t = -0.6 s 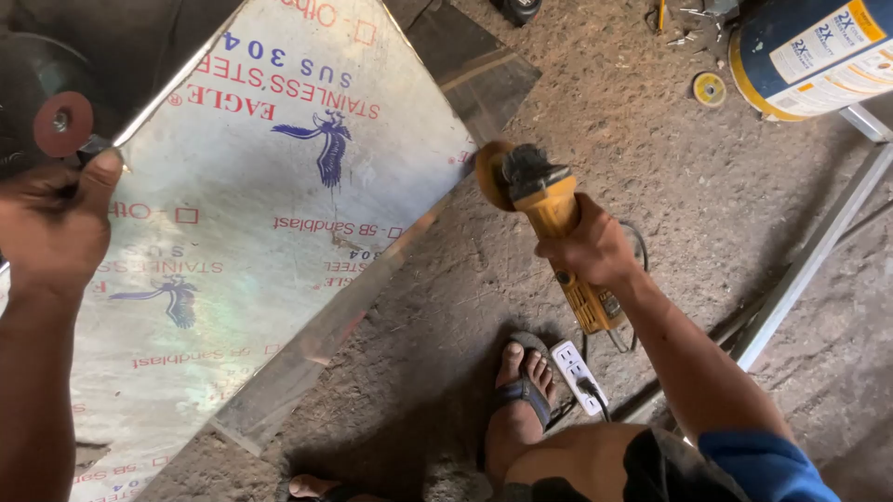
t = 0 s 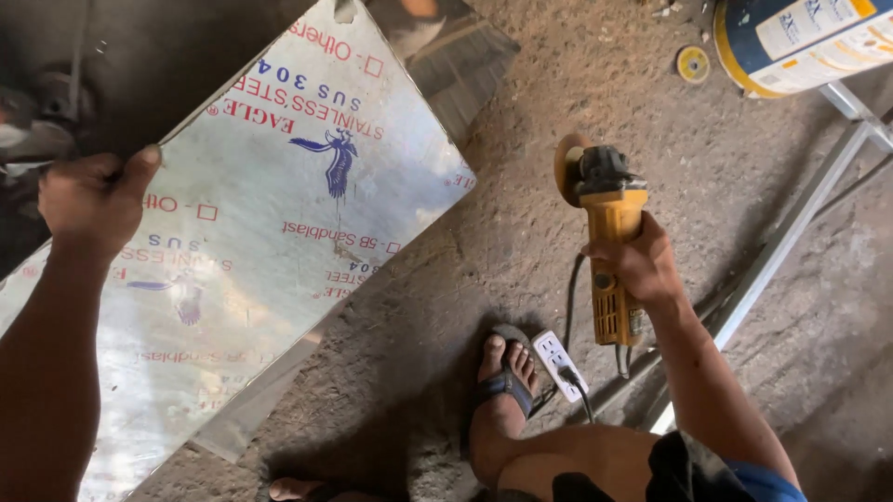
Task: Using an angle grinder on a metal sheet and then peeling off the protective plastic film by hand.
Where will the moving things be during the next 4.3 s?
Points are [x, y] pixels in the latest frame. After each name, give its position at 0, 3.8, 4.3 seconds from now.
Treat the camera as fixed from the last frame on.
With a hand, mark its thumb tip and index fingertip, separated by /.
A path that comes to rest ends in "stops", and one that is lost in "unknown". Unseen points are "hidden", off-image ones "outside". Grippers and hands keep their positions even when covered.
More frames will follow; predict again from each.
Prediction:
stainless steel sheet with white printed film: [244, 251] [223, 252] [237, 245]
left hand: [153, 150]/[111, 202] [58, 496]/[48, 485] [70, 488]/[57, 486]

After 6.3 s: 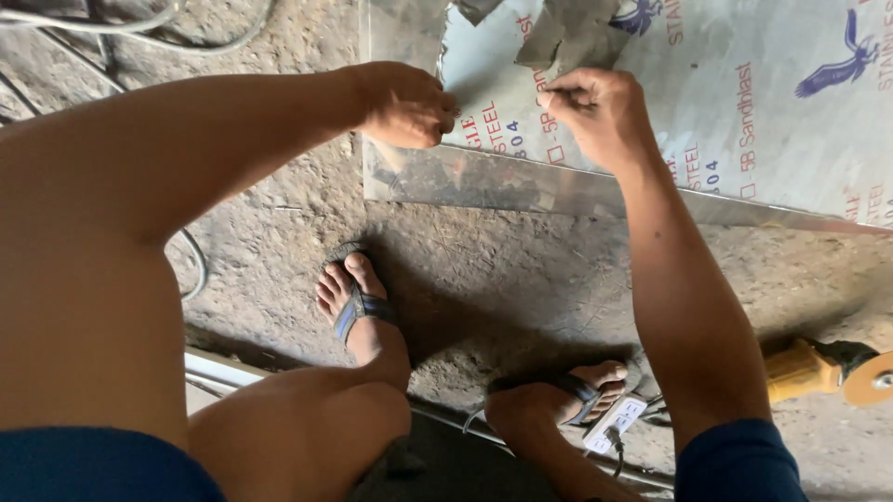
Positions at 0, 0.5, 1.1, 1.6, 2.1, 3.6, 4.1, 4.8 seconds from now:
stainless steel sheet with white printed film: [726, 91] [710, 99] [706, 58] [669, 53] [690, 46] [686, 57] [711, 75] [680, 70]
left hand: [402, 120]/[410, 125] [400, 131]/[423, 140] [409, 63]/[407, 68] [393, 69]/[396, 76] [403, 103]/[419, 100] [419, 137]/[442, 123] [403, 130]/[428, 133] [398, 57]/[409, 49]
right hand: [543, 104]/[545, 94] [559, 104]/[562, 96] [453, 124]/[454, 119] [426, 128]/[431, 129] [426, 125]/[434, 138] [441, 135]/[440, 131] [465, 136]/[462, 134] [429, 142]/[435, 135]

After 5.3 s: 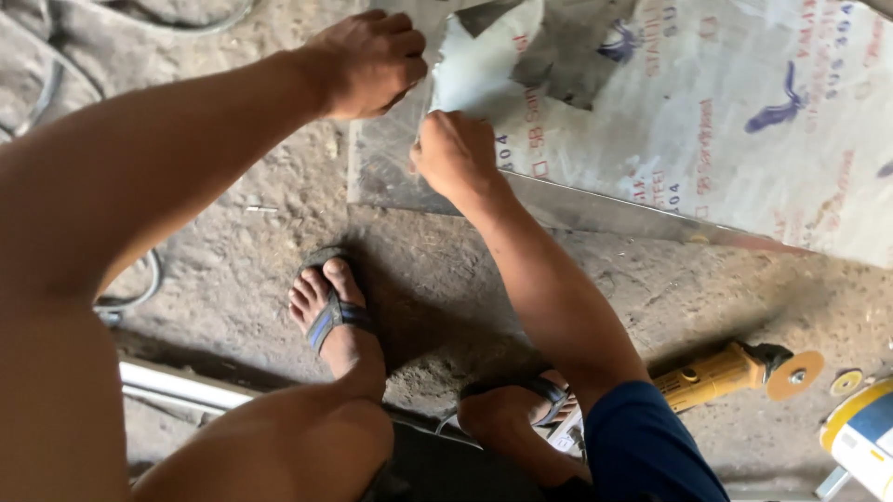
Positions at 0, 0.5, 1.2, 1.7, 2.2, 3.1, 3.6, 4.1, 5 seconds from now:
stainless steel sheet with white printed film: [719, 105] [705, 109] [725, 117] [719, 110] [722, 106] [740, 96] [749, 111] [845, 132] [853, 126]
left hand: [402, 86]/[405, 76] [428, 139]/[434, 134] [407, 138]/[439, 144] [424, 117]/[440, 114] [429, 48]/[421, 51] [473, 18]/outside [479, 1]/outside [538, 30]/[523, 2] outside
right hand: [421, 147]/[435, 156] [450, 138]/[459, 157] [512, 131]/[511, 124] [483, 141]/[482, 136] [429, 116]/[442, 125] [442, 126]/[451, 132] [434, 74]/[470, 85] [521, 60]/[520, 73] [540, 36]/[532, 46]

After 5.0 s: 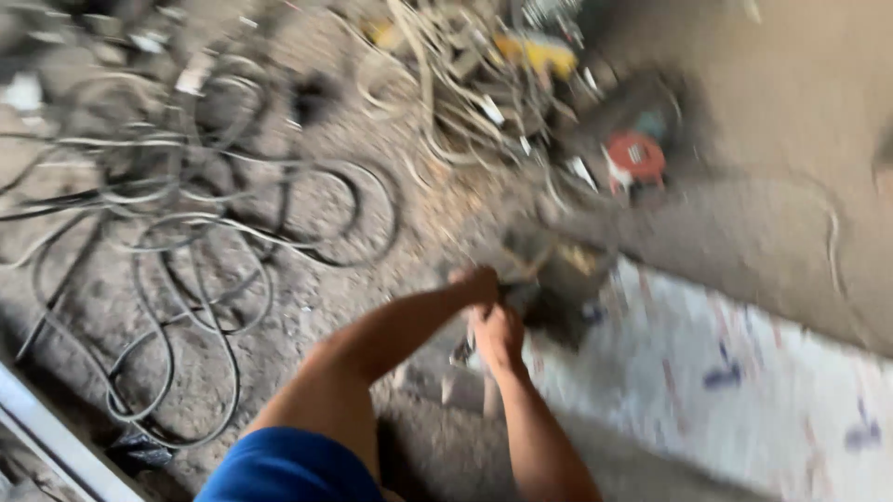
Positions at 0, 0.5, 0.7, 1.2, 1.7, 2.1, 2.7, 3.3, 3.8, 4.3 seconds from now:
stainless steel sheet with white printed film: [698, 370] [652, 358] [635, 352] [643, 349] [632, 346] [627, 337] [619, 342] [614, 344] [603, 337] [624, 364]
left hand: [492, 288]/[488, 271] [468, 312]/[457, 302] [467, 312]/[463, 303] [466, 295]/[460, 293] [481, 307]/[468, 300] [489, 310]/[485, 306] [447, 347]/[452, 346] [459, 349]/[459, 348] [435, 348]/[436, 347] [444, 364]/[449, 370]
right hand: [481, 307]/[483, 313] [454, 322]/[461, 323] [445, 319]/[455, 323] [451, 317]/[455, 318] [459, 318]/[458, 324] [460, 319]/[464, 327] [472, 357]/[473, 355] [449, 367]/[456, 364] [454, 360]/[459, 358] [705, 428]/[724, 427]

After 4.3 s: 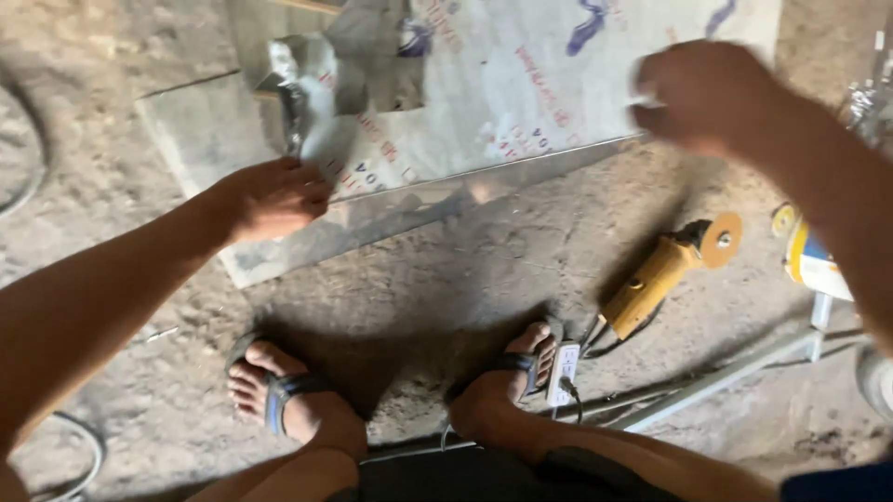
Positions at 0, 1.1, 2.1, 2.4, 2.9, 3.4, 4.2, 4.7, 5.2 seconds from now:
stainless steel sheet with white printed film: [509, 77] [535, 61] outside outside outside [635, 12] [550, 36] [488, 82] [408, 101]
left hand: [295, 201]/[306, 204] [436, 73]/[429, 32] outside outside outside outside outside outside [474, 23]/outside
right hand: [631, 116]/[646, 103] [767, 115]/[773, 109] outside outside outside/[818, 29] [846, 60]/[858, 50] [766, 40]/[757, 49] [698, 27]/[707, 19] outside

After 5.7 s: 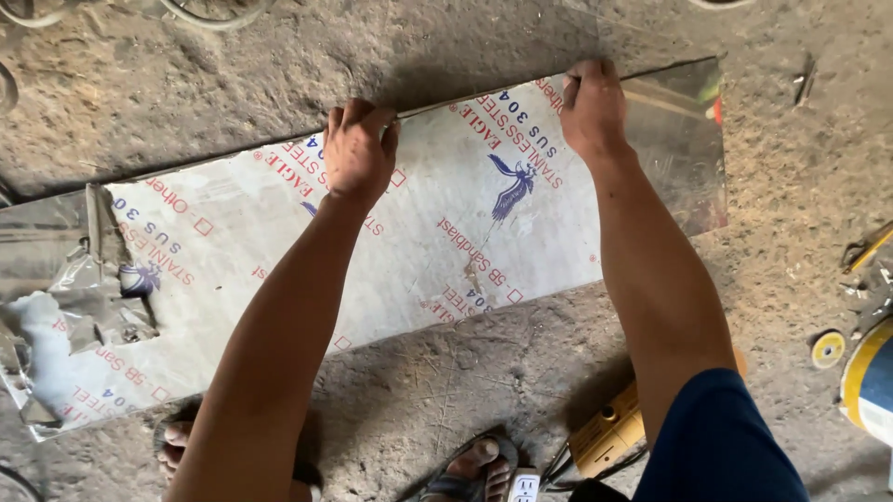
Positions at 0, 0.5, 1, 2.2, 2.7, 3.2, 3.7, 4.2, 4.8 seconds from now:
stainless steel sheet with white printed film: [314, 251] [311, 264] [312, 265] [304, 266] [310, 272] [305, 268] [293, 269] [288, 277] [292, 281]
left hand: [396, 127]/[392, 115] [472, 135]/[467, 105] [473, 135]/[462, 104] [483, 112]/[476, 108] [483, 116]/[478, 106] [423, 137]/[412, 114] [416, 145]/[408, 135] [438, 137]/[435, 130] [423, 156]/[417, 136]
right hand: [575, 79]/[574, 78] [567, 106]/[573, 94] [555, 89]/[559, 91] [505, 126]/[516, 99] [506, 126]/[514, 111] [498, 130]/[509, 122] [462, 122]/[465, 115] [461, 127]/[459, 121] [444, 143]/[440, 133]

